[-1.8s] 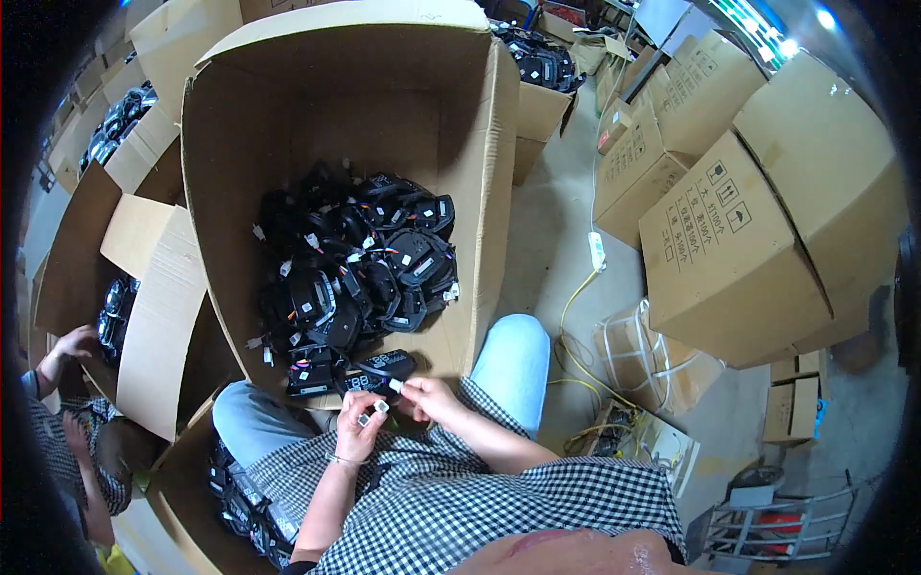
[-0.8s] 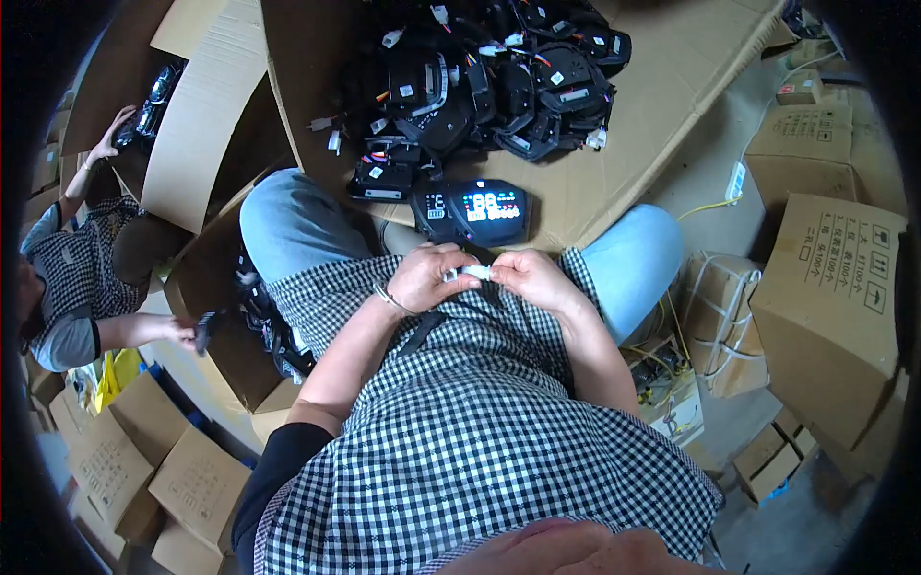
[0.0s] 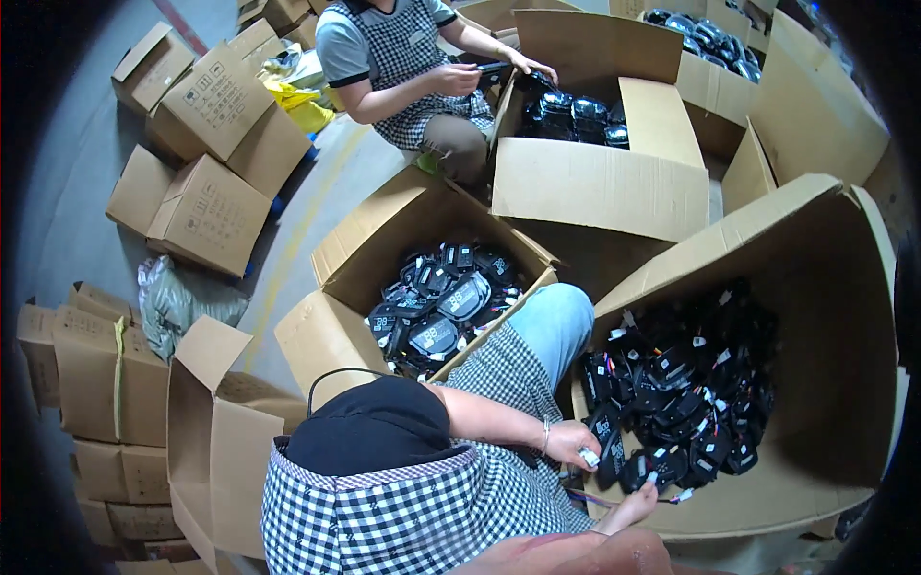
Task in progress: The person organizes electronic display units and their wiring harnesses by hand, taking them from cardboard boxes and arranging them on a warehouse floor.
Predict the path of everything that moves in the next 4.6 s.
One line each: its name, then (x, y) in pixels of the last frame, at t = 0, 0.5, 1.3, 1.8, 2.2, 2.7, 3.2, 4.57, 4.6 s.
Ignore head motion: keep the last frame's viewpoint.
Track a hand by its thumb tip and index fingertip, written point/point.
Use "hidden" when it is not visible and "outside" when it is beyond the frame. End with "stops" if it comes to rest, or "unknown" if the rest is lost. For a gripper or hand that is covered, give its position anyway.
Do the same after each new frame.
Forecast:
test cable with white plug: (652, 479) (664, 525) (637, 521) (667, 465) (617, 455) (613, 467) (667, 471) hidden hidden
black display unit with wires: (609, 448) (602, 450) (614, 441) (616, 436) (619, 431) (618, 434) hidden hidden hidden
black display unit with wires: (638, 470) (649, 498) (591, 497) (593, 476) (577, 475) (572, 480) (595, 469) (626, 440) (628, 445)
left hand: (590, 473)/(589, 464) (589, 456)/(587, 455) (608, 417)/(607, 436) (597, 439)/(607, 435) (604, 455)/(614, 446) (600, 464)/(605, 458) (624, 437)/(626, 439) (635, 382)/(648, 380) (635, 394)/(647, 390)
right hand: (651, 486)/(648, 486) (651, 531)/(658, 526) (641, 521)/(622, 520) (658, 470)/(655, 465) (621, 462)/(617, 467) (618, 472)/(613, 478) (661, 476)/(654, 473) (616, 475)/(617, 475) (618, 474)/(618, 474)

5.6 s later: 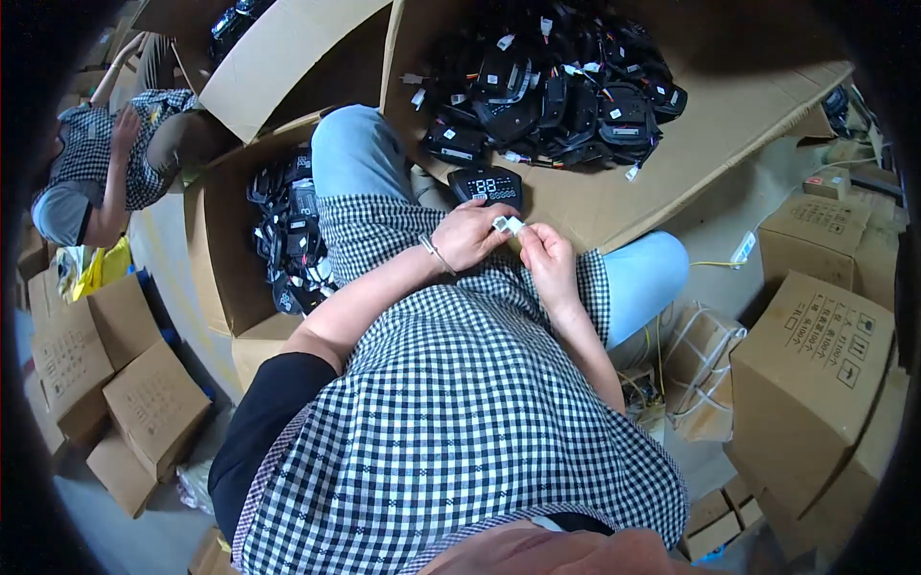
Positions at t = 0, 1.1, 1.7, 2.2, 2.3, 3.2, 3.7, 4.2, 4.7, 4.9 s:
test cable with white plug: (517, 226) (539, 168) (536, 200) (531, 241) (522, 251) (553, 109) (535, 246) (517, 228) (504, 246) (504, 240)
black display unit with wires: (485, 188) hidden hidden (517, 217) (505, 209) (512, 202) (501, 219) (482, 185) stops
black display unit with wires: hidden hidden hidden hidden hidden (570, 97) (538, 214) (533, 202) stops
left hand: (510, 234)/(514, 215) (483, 212)/(486, 221) (530, 210)/(530, 200) (522, 252)/(523, 248) (512, 259)/(514, 253) (500, 241)/(500, 235) (490, 187)/(493, 170) (504, 239)/(508, 225) (493, 258)/(500, 242) (497, 256)/(502, 242)
right hand: (522, 229)/(518, 244) (552, 179)/(555, 178) (527, 228)/(523, 216) (547, 247)/(549, 252) (538, 251)/(538, 256) (558, 115)/(561, 114) (547, 251)/(552, 242) (528, 235)/(531, 239) (511, 247)/(514, 261) (508, 241)/(511, 255)

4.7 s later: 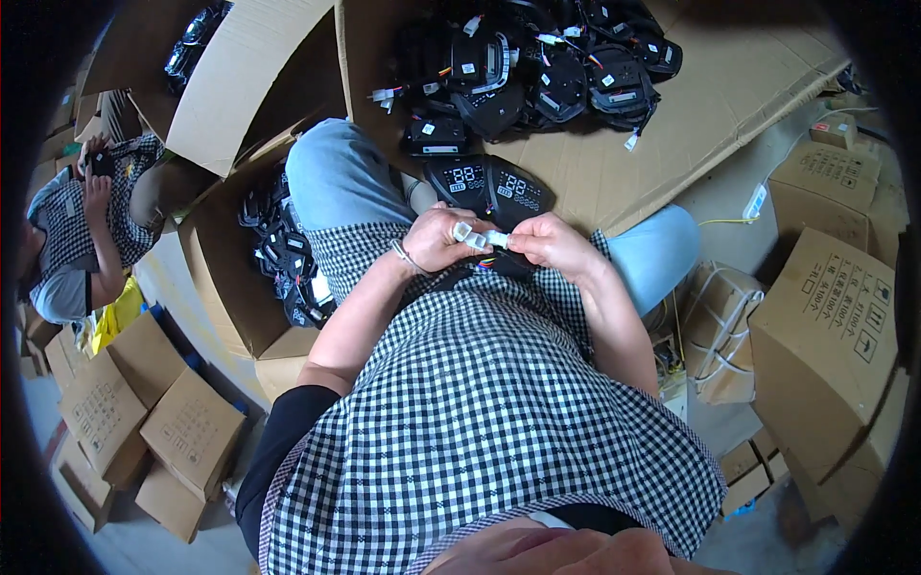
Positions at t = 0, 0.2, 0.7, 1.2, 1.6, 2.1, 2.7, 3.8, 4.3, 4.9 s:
test cable with white plug: (498, 239) (498, 232) (560, 101) (560, 160) (556, 228) (506, 211) (473, 276) (566, 168) (498, 202) (520, 221)
black display unit with wires: (460, 178) (465, 177) (474, 174) (462, 166) (461, 168) (460, 171) (445, 196) hidden hidden hidden
black display unit with wires: (517, 190) (521, 186) (526, 189) (512, 184) (498, 180) (500, 175) hidden hidden hidden hidden
black display unit with wires: (561, 86) (561, 86) (573, 78) (536, 183) (537, 197) (542, 189) (524, 206) (299, 167) (276, 249) hidden
black display unit with wires: hidden hidden hidden hidden hidden hidden hidden (574, 150) (531, 174) (520, 191)
left hand: (488, 253)/(494, 235) (491, 250)/(496, 234) (499, 239)/(495, 231) (480, 198)/(473, 189) (479, 206)/(464, 195) (486, 225)/(490, 217) (457, 285)/(467, 267) (184, 239)/(205, 215) (299, 223)/(296, 220) (528, 189)/(538, 169)
right hand: (505, 239)/(510, 253) (502, 232)/(507, 246) (566, 102)/(568, 108) (573, 216)/(577, 216) (573, 229)/(573, 210) (524, 218)/(525, 218) (490, 275)/(494, 275) (566, 179)/(568, 176) (495, 228)/(498, 224) (495, 195)/(494, 185)

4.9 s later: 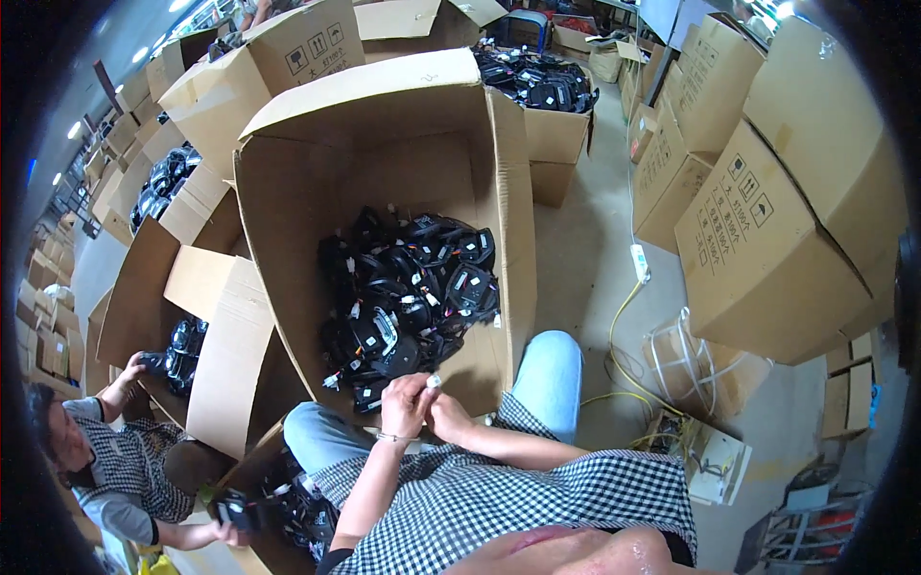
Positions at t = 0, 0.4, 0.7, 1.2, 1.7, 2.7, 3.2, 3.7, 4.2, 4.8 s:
test cable with white plug: (447, 418) (457, 419) (451, 436) (443, 440) (368, 381) hidden hidden (450, 422) (457, 441) (451, 347)
black display unit with wires: (436, 401) (434, 409) (424, 411) (414, 415) (412, 412) (398, 412) (406, 413) (404, 415) (406, 417) (396, 413)
black display unit with wires: (374, 328) (374, 328) (374, 328) (374, 328) (374, 328) (423, 391) (449, 395) (446, 403) (445, 407) (431, 401)
left hand: (431, 394)/(429, 379) (430, 428)/(438, 425) (442, 443)/(445, 436) (434, 445)/(434, 437) (435, 432)/(431, 426) (430, 428)/(425, 412) (450, 437)/(446, 415) (451, 442)/(445, 430) (454, 450)/(452, 443) (435, 437)/(431, 426)
right hand: (423, 412)/(421, 407) (462, 428)/(463, 435) (454, 436)/(462, 443) (445, 436)/(455, 443) (370, 376)/(371, 375) (447, 410)/(446, 409) (461, 441)/(451, 430) (461, 422)/(464, 422) (469, 436)/(472, 435) (454, 357)/(455, 360)

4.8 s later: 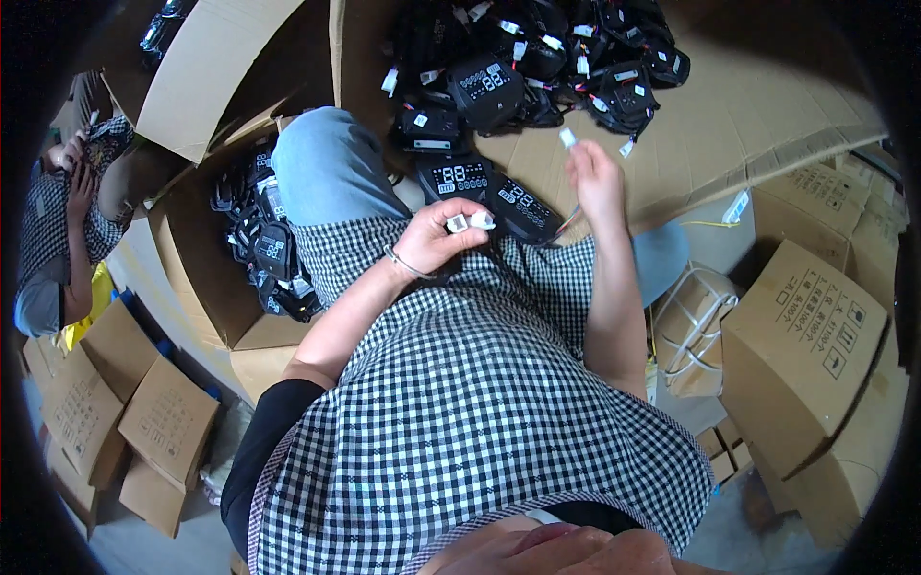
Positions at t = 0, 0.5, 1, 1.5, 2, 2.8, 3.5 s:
test cable with white plug: (567, 138) (519, 89) (599, 187) (533, 188) (536, 153) (496, 229) (548, 131)
black display unit with wires: (524, 210) (507, 188) (566, 170) hidden hidden (558, 216) hidden
black display unit with wires: (486, 91) (493, 99) (546, 220) (536, 225) (540, 210) (495, 166) (435, 216)
left hand: (489, 243)/(489, 222) (492, 227)/(489, 225) (469, 166)/(479, 159) (481, 175)/(490, 148) (492, 198)/(489, 183) (497, 242)/(489, 220) (243, 228)/(293, 177)
right hand: (564, 152)/(559, 153) (519, 95)/(521, 99) (573, 213)/(572, 209) (539, 196)/(536, 195) (541, 166)/(540, 165) (502, 228)/(501, 240) (549, 144)/(548, 142)

